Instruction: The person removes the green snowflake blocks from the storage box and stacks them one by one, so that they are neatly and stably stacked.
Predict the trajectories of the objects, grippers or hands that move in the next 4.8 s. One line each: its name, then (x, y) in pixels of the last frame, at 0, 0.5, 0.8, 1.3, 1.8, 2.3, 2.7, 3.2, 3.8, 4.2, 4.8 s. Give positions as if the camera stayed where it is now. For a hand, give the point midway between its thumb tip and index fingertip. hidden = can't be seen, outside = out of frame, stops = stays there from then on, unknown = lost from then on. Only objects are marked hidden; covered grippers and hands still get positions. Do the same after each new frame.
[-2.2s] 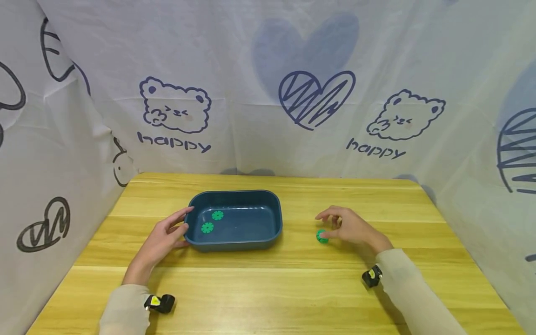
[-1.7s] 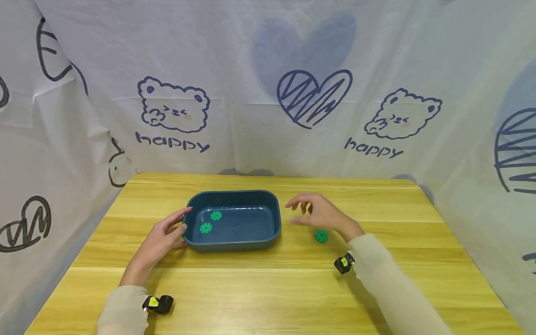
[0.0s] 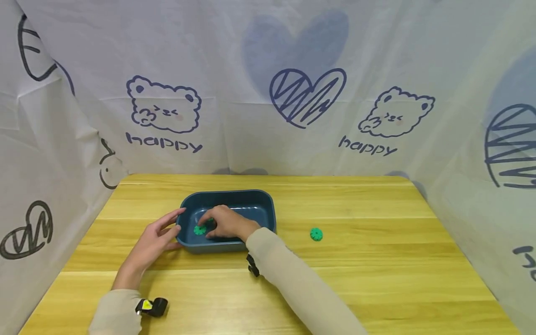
green snowflake block: (199, 230) (201, 238) (203, 238) (208, 238) (217, 228) (242, 221) (264, 216) (293, 221) (312, 227) (315, 229) (317, 232)
right hand: (203, 229) (201, 233) (202, 234) (207, 235) (217, 227) (239, 221) (259, 216) (286, 219) (305, 226) (308, 227) (309, 230)

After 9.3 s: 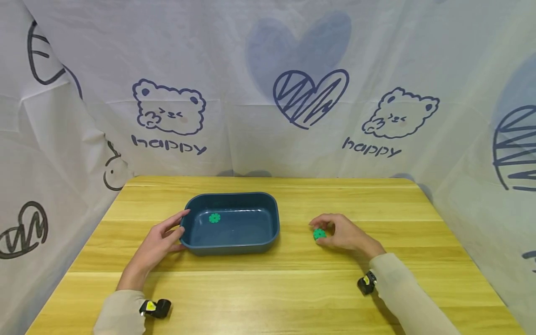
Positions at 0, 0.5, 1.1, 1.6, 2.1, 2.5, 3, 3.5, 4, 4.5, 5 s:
green snowflake block: (214, 218) (214, 218) (214, 218) (214, 218) (214, 218) (214, 218) (214, 218) (217, 226) (216, 235) (222, 234) (229, 230)
right hand: (308, 231) (309, 230) (311, 218) (287, 210) (252, 210) (233, 215) (221, 218) (218, 224) (216, 232) (221, 232) (227, 229)

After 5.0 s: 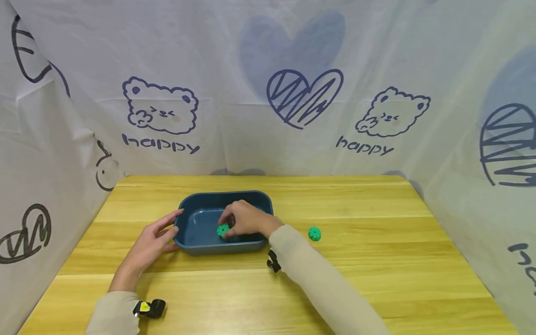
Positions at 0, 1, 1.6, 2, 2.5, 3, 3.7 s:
green snowflake block: (224, 230) (286, 222) (305, 227) (314, 228) (315, 231) stops
right hand: (221, 229) (280, 221) (298, 224) (307, 226) (308, 229) stops

